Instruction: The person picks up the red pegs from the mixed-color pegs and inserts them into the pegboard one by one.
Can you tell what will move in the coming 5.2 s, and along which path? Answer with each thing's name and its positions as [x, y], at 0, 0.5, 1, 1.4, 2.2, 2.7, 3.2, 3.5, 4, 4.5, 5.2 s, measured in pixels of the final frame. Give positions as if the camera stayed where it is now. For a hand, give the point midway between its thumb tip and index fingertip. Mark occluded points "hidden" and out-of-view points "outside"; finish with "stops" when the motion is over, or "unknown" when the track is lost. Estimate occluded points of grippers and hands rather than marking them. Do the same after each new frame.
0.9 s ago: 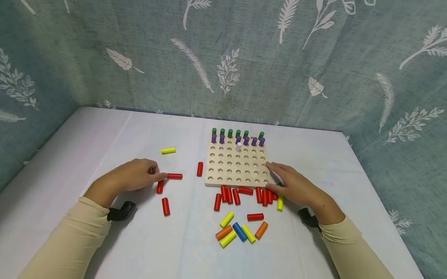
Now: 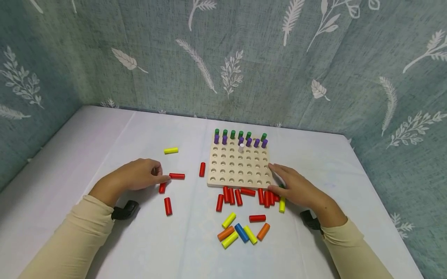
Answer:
red peg: [163, 187] [162, 187] [161, 186] [160, 185] [166, 178] [172, 170] [179, 168] [182, 167] [193, 167] [204, 163] [209, 165]
left hand: [159, 181] [159, 181] [158, 180] [158, 178] [163, 171] [169, 165] [173, 166] [175, 166] [185, 167] [196, 162] [201, 166]

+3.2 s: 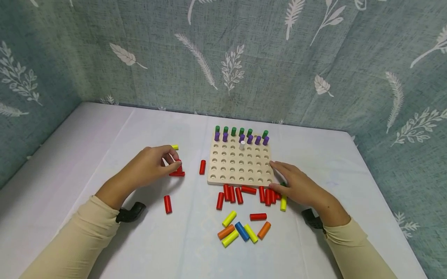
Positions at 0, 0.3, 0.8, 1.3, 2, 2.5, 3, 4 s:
red peg: [179, 167] [182, 165] [193, 166] [204, 161] [209, 163] [210, 165] stops
left hand: [173, 164] [175, 164] [185, 165] [196, 160] [201, 164] [202, 166] [204, 165] [207, 167]

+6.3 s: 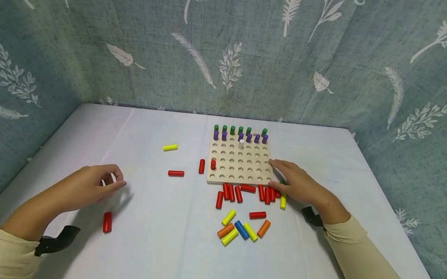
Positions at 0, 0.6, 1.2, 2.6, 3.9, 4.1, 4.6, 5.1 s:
red peg: [108, 222] [116, 221] [124, 220] [184, 183] [213, 171] stops
left hand: [121, 185] [112, 205] [128, 209] [182, 179] [208, 168] [208, 170] stops

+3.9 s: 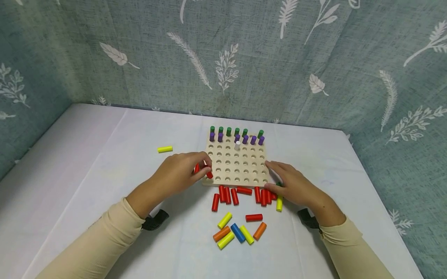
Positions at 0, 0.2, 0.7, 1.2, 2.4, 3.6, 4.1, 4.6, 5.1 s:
red peg: hidden hidden hidden hidden hidden [172, 174] [173, 175] [178, 173] [183, 168]
left hand: [204, 170] [204, 171] [201, 172] [203, 174] [204, 176] [175, 174] [174, 176] [176, 176] [182, 172]

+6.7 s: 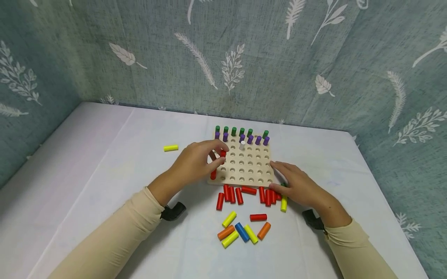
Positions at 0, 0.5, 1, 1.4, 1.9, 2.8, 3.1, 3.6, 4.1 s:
red peg: [223, 156] [224, 161] [224, 164] stops
left hand: [220, 156] [221, 161] [220, 163] [219, 164] [219, 165] [220, 166] [221, 165] [203, 151] [199, 159]

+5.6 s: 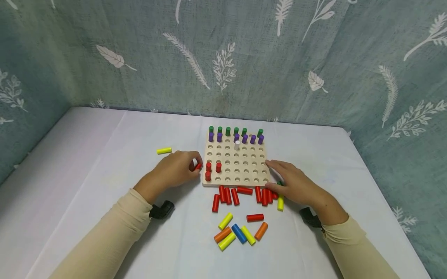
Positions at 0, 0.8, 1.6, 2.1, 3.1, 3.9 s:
red peg: [198, 167] [197, 158] [215, 171] [216, 174] stops
left hand: [195, 170] [195, 161] [213, 173] [212, 177] stops

